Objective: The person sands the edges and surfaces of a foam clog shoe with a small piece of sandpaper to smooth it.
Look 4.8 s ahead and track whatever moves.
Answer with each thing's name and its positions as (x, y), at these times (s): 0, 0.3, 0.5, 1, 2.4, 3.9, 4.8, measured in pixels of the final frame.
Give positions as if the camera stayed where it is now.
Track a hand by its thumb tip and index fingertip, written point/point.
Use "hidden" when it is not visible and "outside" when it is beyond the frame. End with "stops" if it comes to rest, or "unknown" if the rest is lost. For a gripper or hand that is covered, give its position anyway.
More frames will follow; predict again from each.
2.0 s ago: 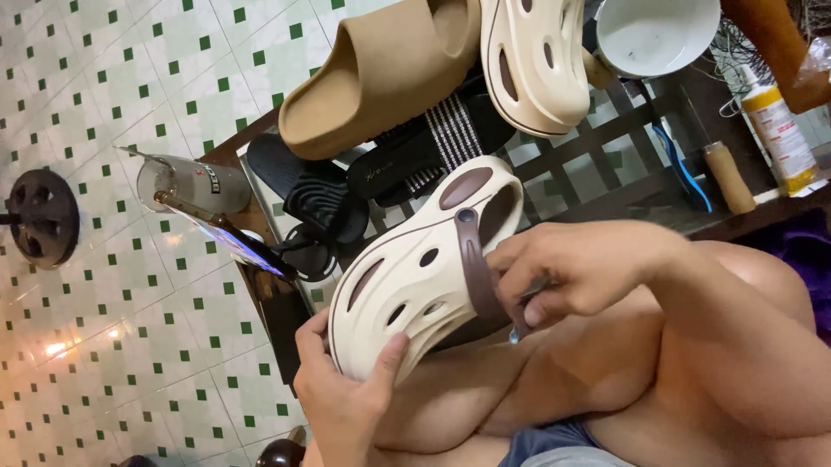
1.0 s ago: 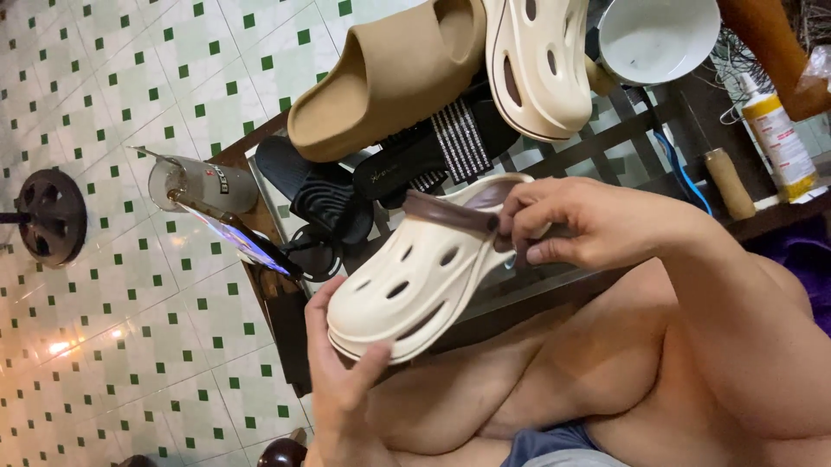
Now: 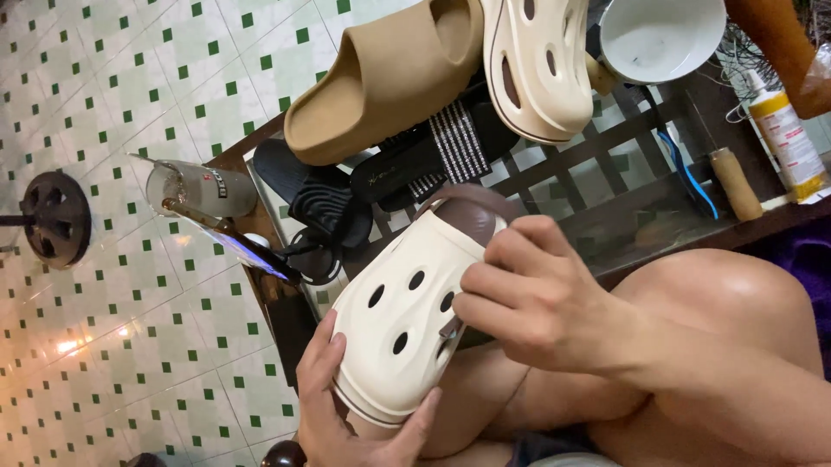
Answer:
cream foam clog with brown strap: (413, 301) (411, 302) (414, 300) (414, 303) (422, 303) (422, 296) (379, 327)
folded maroon sandpaper: (453, 326) (448, 336) (418, 400) (420, 327) (435, 379) (413, 416) (441, 304)
left hand: (432, 393)/(339, 336) (430, 394)/(339, 340) (432, 396)/(341, 337) (435, 395)/(343, 341) (434, 396)/(351, 342) (431, 386)/(353, 339) (402, 375)/(313, 345)
right hand: (470, 298)/(465, 299) (447, 300)/(461, 313) (423, 375)/(425, 373) (435, 322)/(437, 313) (445, 376)/(437, 360) (412, 394)/(414, 386) (474, 282)/(447, 288)

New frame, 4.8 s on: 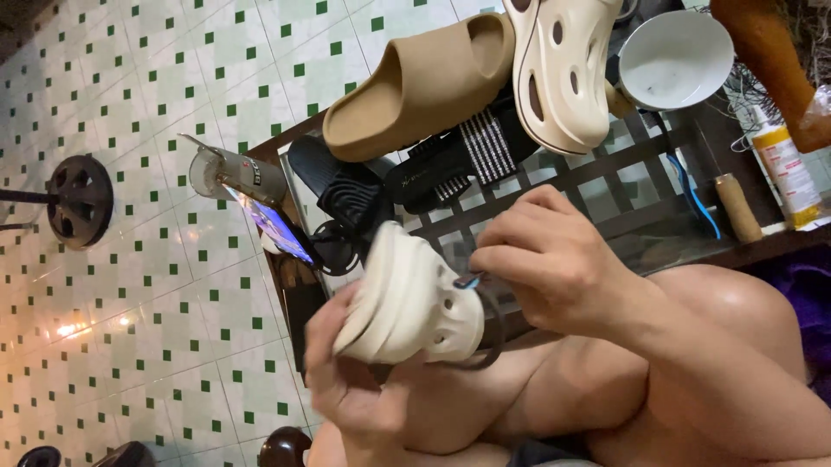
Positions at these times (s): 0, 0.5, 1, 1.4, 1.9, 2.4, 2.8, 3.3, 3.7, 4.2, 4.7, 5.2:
cream foam clog with brown strap: (409, 298) (435, 294) (443, 297) (437, 297) (432, 295) (436, 308) (427, 278) (441, 310) stops
folded maroon sandpaper: (470, 279) (492, 271) (497, 258) (480, 292) (491, 287) (480, 256) (493, 271) (473, 339) (462, 317) (462, 311) (470, 271) (505, 238)
left hand: (425, 346)/(350, 308) (456, 347)/(393, 299) (454, 338)/(392, 304) (452, 347)/(385, 310) (445, 353)/(385, 314) (358, 352)/(361, 334) (424, 346)/(345, 305) (451, 385)/(368, 340) (457, 393)/(367, 342) (446, 376)/(370, 325) (440, 372)/(358, 333) (429, 372)/(350, 336)
right hand: (501, 262)/(478, 263) (452, 295)/(457, 298) (459, 249)/(480, 246) (460, 274)/(479, 270) (447, 335)/(449, 327) (464, 230)/(478, 231) (494, 250)/(485, 243) (442, 381)/(434, 368) (428, 350)/(425, 339) (436, 302)/(448, 292) (457, 253)/(469, 251) (506, 233)/(496, 226)

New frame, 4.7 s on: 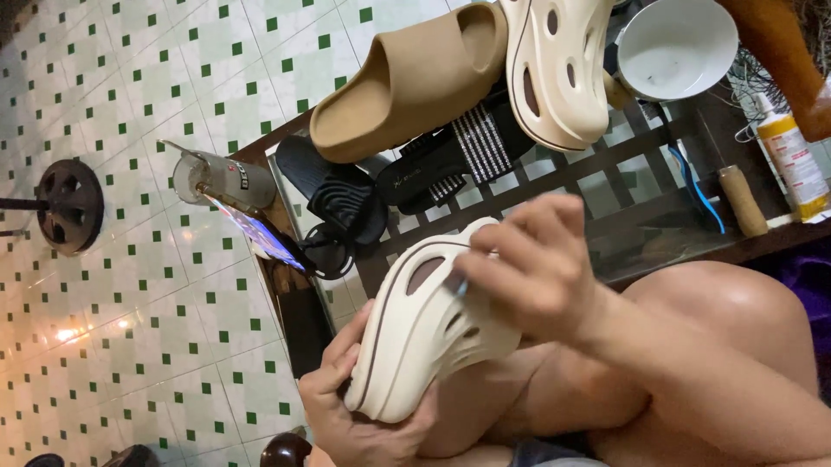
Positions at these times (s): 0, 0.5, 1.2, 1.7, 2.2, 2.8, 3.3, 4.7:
folded maroon sandpaper: (460, 280) (495, 243) (493, 250) (482, 272) (452, 290) (446, 311) (454, 290) (463, 265)
right hand: (446, 261)/(458, 260) (497, 238)/(486, 231) (492, 229)/(488, 191) (496, 262)/(455, 229) (472, 271)/(462, 261) (447, 296)/(433, 296) (450, 276)/(454, 272) (420, 323)/(433, 325)

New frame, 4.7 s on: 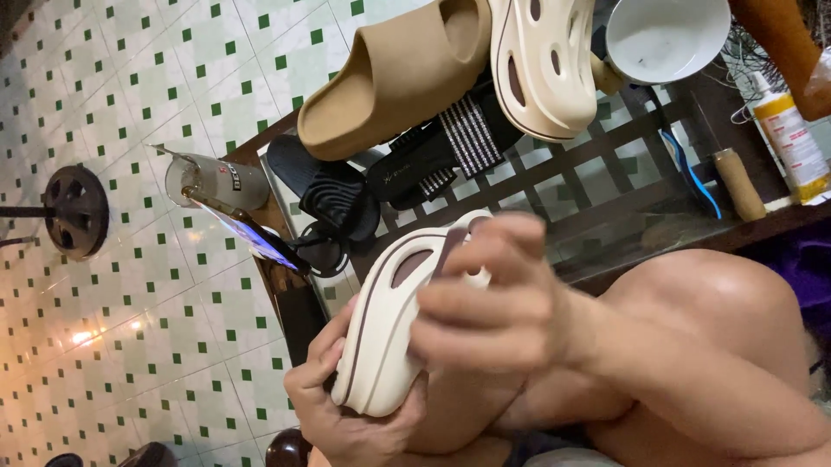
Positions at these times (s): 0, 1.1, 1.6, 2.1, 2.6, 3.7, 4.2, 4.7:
cream foam clog with brown strap: (409, 311) (417, 309) (415, 309) (417, 309) (425, 306) (392, 327) (396, 325) (421, 329)
folded maroon sandpaper: (444, 266) (453, 277) (450, 272) (475, 255) (451, 306) (438, 292) (442, 272) (464, 295)
left hand: (423, 369)/(334, 350) (429, 380)/(346, 337) (429, 370)/(343, 345) (430, 370)/(354, 328) (431, 364)/(352, 344) (428, 373)/(341, 347) (428, 375)/(340, 346) (453, 394)/(378, 342)
right hand: (400, 327)/(414, 328) (411, 364)/(416, 352) (419, 297)/(428, 285) (423, 336)/(421, 328) (401, 369)/(405, 368) (429, 327)/(422, 316) (434, 252)/(437, 265) (448, 373)/(423, 376)

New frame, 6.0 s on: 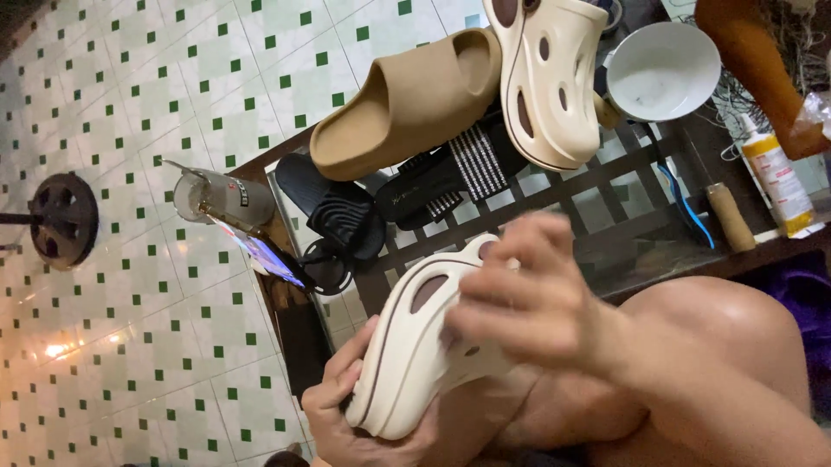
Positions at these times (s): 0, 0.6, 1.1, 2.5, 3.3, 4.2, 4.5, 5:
cream foam clog with brown strap: (428, 337) (420, 340) (411, 342) (430, 343) (424, 341) (396, 337) (434, 275) (445, 292)
folded maroon sandpaper: (452, 330) (444, 304) (456, 315) (463, 317) (441, 346) (458, 266) (488, 249) (467, 279)
left hand: (434, 394)/(353, 348) (433, 392)/(346, 370) (444, 381)/(371, 355) (448, 400)/(360, 372) (429, 393)/(348, 360) (396, 401)/(309, 372) (426, 351)/(353, 334) (447, 360)/(380, 316)
right hand: (441, 307)/(452, 311) (438, 290)/(438, 290) (425, 377)/(413, 374) (422, 388)/(420, 382) (423, 338)/(432, 338) (466, 260)/(456, 265) (491, 239)/(481, 241) (459, 267)/(464, 266)

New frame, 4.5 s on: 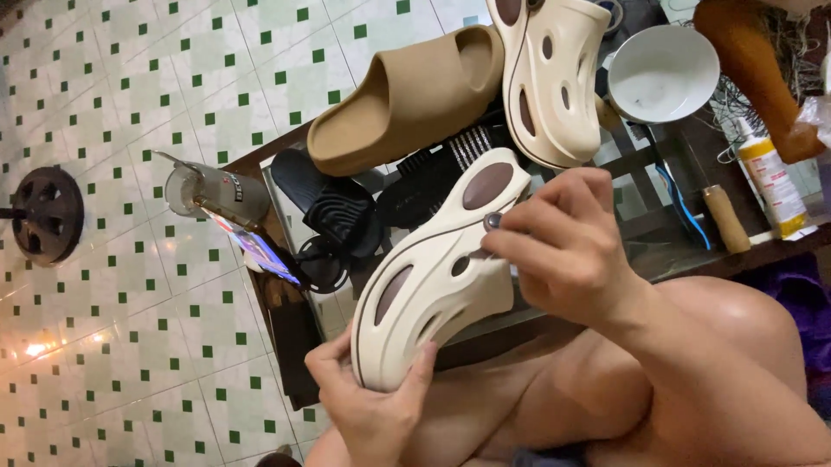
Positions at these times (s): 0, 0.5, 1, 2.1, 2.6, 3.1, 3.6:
cream foam clog with brown strap: (435, 272) (446, 290) (444, 294) (446, 300) (452, 317) (450, 332) (448, 339)
folded maroon sandpaper: (493, 246) (472, 277) (430, 349) (491, 225) (512, 201) (495, 223) (476, 251)
left hand: (426, 350)/(352, 333) (448, 359)/(380, 315) (447, 369)/(383, 314) (441, 362)/(376, 312) (435, 380)/(374, 328) (446, 377)/(392, 322) (438, 382)/(386, 332)
right hand: (497, 236)/(487, 238) (464, 265)/(469, 263) (428, 339)/(432, 333) (494, 223)/(494, 226) (522, 199)/(512, 198) (499, 223)/(491, 222) (493, 251)/(476, 251)

